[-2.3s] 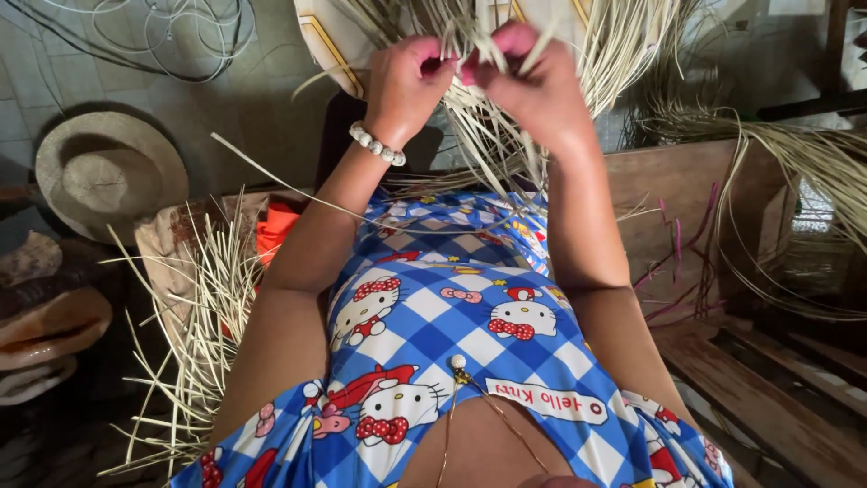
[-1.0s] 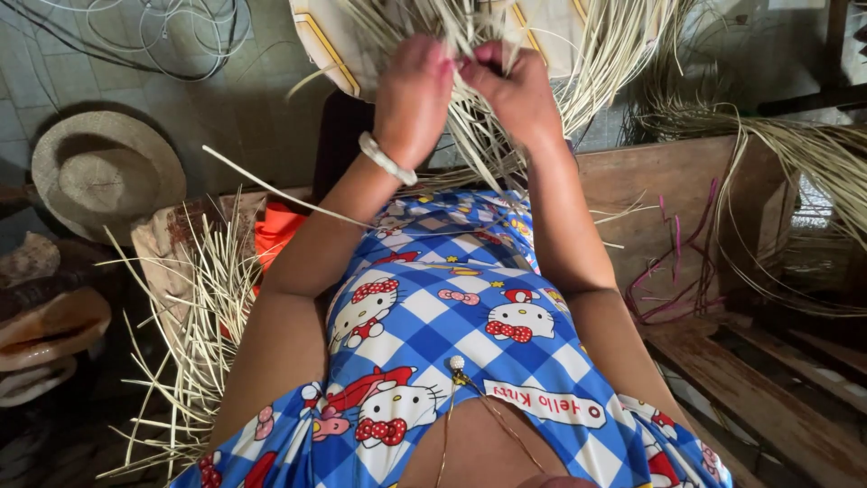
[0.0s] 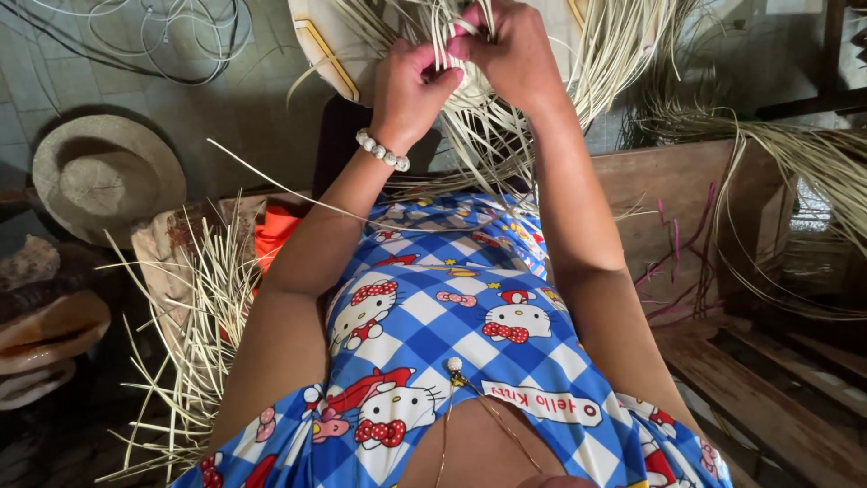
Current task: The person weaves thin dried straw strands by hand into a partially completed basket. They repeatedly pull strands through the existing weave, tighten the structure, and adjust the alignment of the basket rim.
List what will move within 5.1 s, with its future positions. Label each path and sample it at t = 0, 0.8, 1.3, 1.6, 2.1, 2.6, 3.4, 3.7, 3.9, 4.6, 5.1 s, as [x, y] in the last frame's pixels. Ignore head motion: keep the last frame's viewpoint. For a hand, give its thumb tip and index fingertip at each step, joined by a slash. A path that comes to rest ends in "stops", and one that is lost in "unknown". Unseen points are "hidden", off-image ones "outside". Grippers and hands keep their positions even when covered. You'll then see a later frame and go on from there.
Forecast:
left hand: [459, 69]/[444, 82] [465, 57]/[450, 80] [464, 59]/[454, 57] [463, 68]/[456, 83] [459, 56]/[442, 71] [458, 56]/[457, 57] [459, 52]/[444, 52] [463, 53]/[434, 56] [458, 64]/[436, 80] [465, 60]/[463, 62] [471, 64]/[468, 53]
right hand: [451, 42]/[463, 50] [498, 71]/[501, 61] [482, 55]/[482, 57] [475, 76]/[486, 66] [482, 77]/[479, 75] [487, 60]/[484, 61] [482, 47]/[484, 38] [486, 58]/[491, 51] [485, 65]/[489, 71] [485, 58]/[483, 65] [488, 53]/[486, 62]

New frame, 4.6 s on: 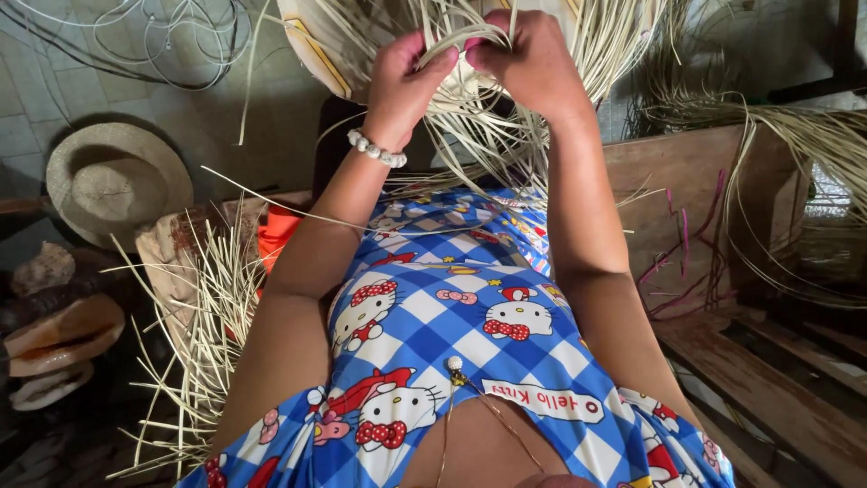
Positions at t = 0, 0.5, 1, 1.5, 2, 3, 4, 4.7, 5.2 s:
left hand: [456, 55]/[453, 57] [461, 59]/[458, 48] [459, 54]/[458, 52] [462, 70]/[459, 55] [458, 58]/[456, 50] [460, 59]/[459, 53] [464, 69]/[447, 45] [457, 59]/[437, 27] [447, 46]/[439, 20]
right hand: [474, 53]/[472, 60] [477, 47]/[475, 56] [457, 38]/[460, 13] [467, 51]/[475, 54] [453, 80]/[451, 69] [474, 63]/[473, 43] [467, 60]/[482, 69] [456, 61]/[492, 76] [464, 84]/[466, 65]

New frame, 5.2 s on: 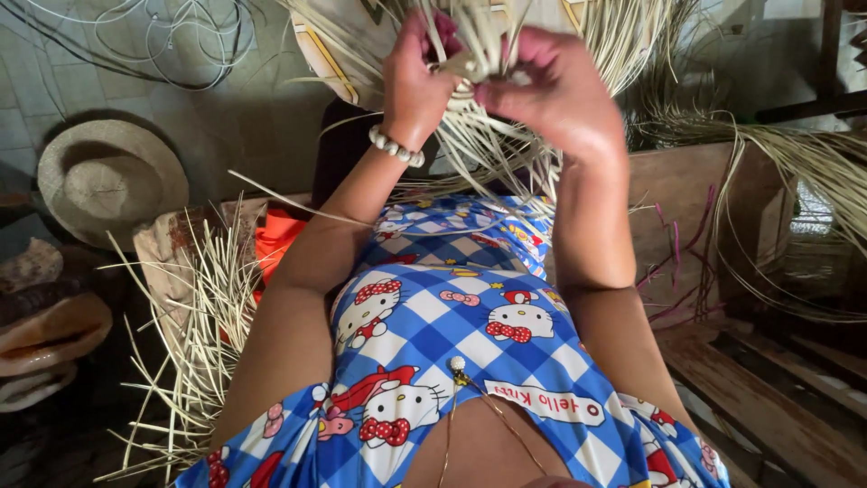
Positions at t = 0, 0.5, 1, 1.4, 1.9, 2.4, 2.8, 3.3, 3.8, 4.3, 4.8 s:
partly woven straw basket: [465, 89] [483, 77] [489, 72] [477, 76] [476, 86] [475, 82] [475, 82] [475, 82] [479, 77] [507, 69] [454, 108]
left hand: [457, 57]/[451, 32] [460, 45]/[466, 11] [465, 40]/[461, 9] [465, 48]/[459, 15] [469, 55]/[459, 22] [468, 43]/[456, 25] [463, 38]/[448, 22] [450, 31]/[434, 17] [455, 41]/[440, 24] outside [442, 161]/[450, 106]
right hand: [477, 92]/[481, 74] [536, 98]/[511, 98] [529, 49]/[521, 24] [494, 61]/[490, 58] [512, 93]/[494, 71] [497, 125]/[481, 105] [505, 109]/[502, 83] [473, 125]/[503, 79] [459, 127]/[471, 130] [512, 122]/[501, 119] [490, 144]/[483, 129]

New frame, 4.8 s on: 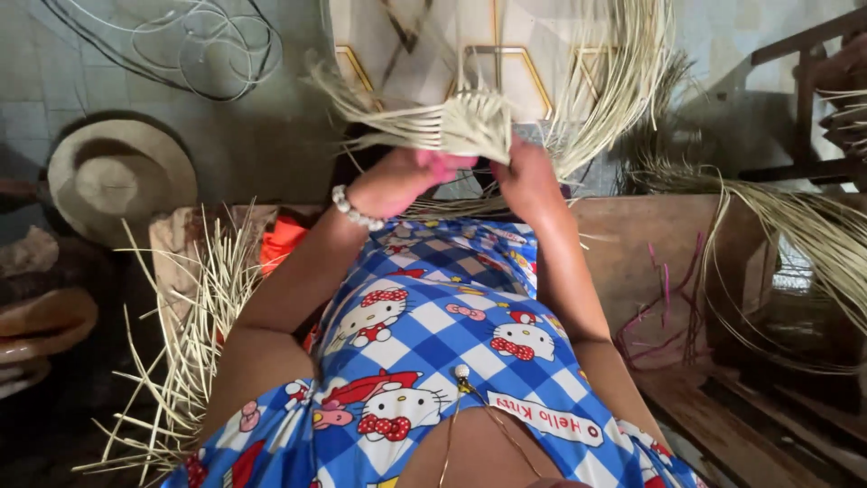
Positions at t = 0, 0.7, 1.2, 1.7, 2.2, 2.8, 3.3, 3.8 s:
partly woven straw basket: [471, 125] [479, 129] [476, 136] [515, 77] [505, 79] [509, 72] [515, 64] [512, 57]
left hand: [458, 169]/[469, 122] [513, 90]/[498, 80] unknown
right hand: [500, 162]/[495, 148] [520, 184]/[510, 185] [512, 188]/[502, 190] [533, 126]/[549, 85] [511, 70]/[534, 93] [493, 93]/[504, 96] [483, 102]/[492, 85] [483, 69]/[512, 98]

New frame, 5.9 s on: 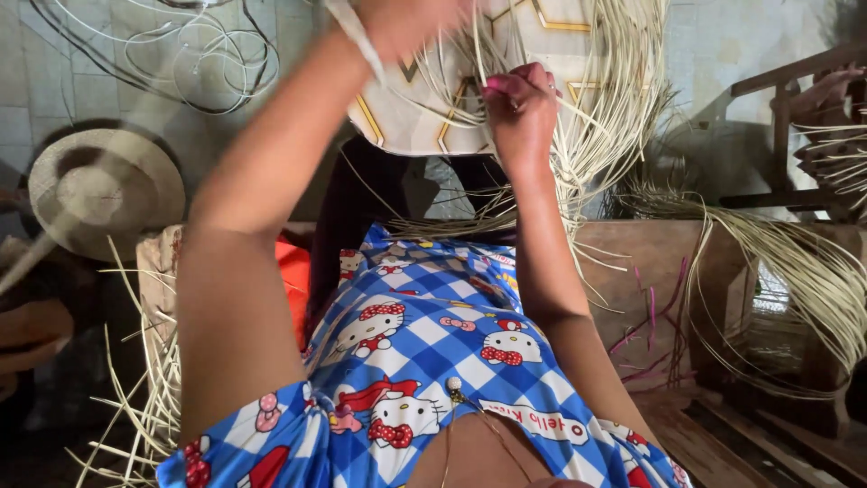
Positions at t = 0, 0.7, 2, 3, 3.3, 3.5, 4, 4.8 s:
partly woven straw basket: [508, 75] [522, 84] [527, 96] [537, 98] [537, 98] [542, 102] [544, 114] [550, 131]
right hand: [486, 87]/[486, 84] [495, 93]/[492, 95] [504, 123]/[511, 101] [518, 129]/[532, 110] [522, 138]/[527, 120] [533, 148]/[532, 137] [561, 104]/[566, 93] [572, 104]/[562, 113]

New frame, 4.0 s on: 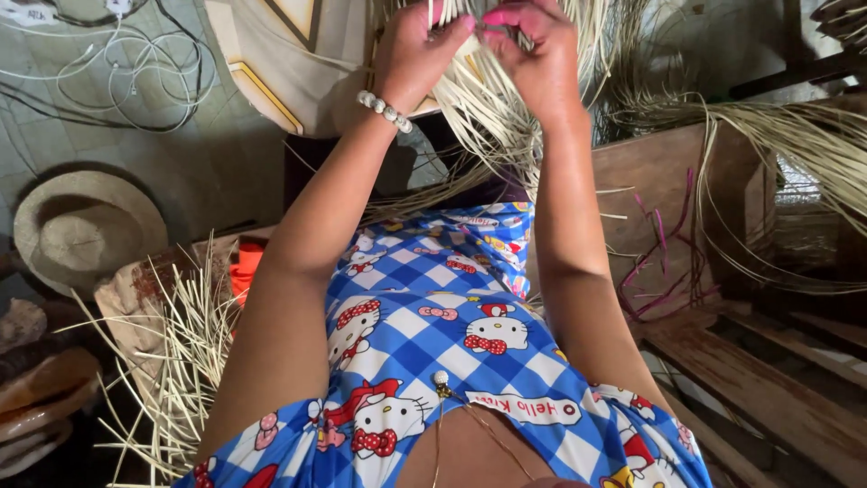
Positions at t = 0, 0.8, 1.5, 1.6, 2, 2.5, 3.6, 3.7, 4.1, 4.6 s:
partly woven straw basket: [469, 52] [482, 70] [483, 72] [482, 70] [476, 66] [472, 67] [481, 69] stops
left hand: [470, 22]/[431, 45] [481, 60]/[482, 50] [481, 67]/[484, 60] [477, 66]/[480, 58] [477, 52]/[463, 58] [468, 65]/[453, 65] [485, 58]/[484, 50] [487, 57]/[485, 50] [487, 57]/[486, 49] [486, 65]/[484, 54]
right hand: [482, 35]/[482, 20] [497, 31]/[488, 45] [504, 43]/[497, 53] [498, 45]/[497, 42] [491, 29]/[507, 7] [494, 23]/[503, 13] [494, 25]/[503, 19] [493, 23]/[503, 22] [487, 24]/[501, 21] [472, 7]/[485, 25]

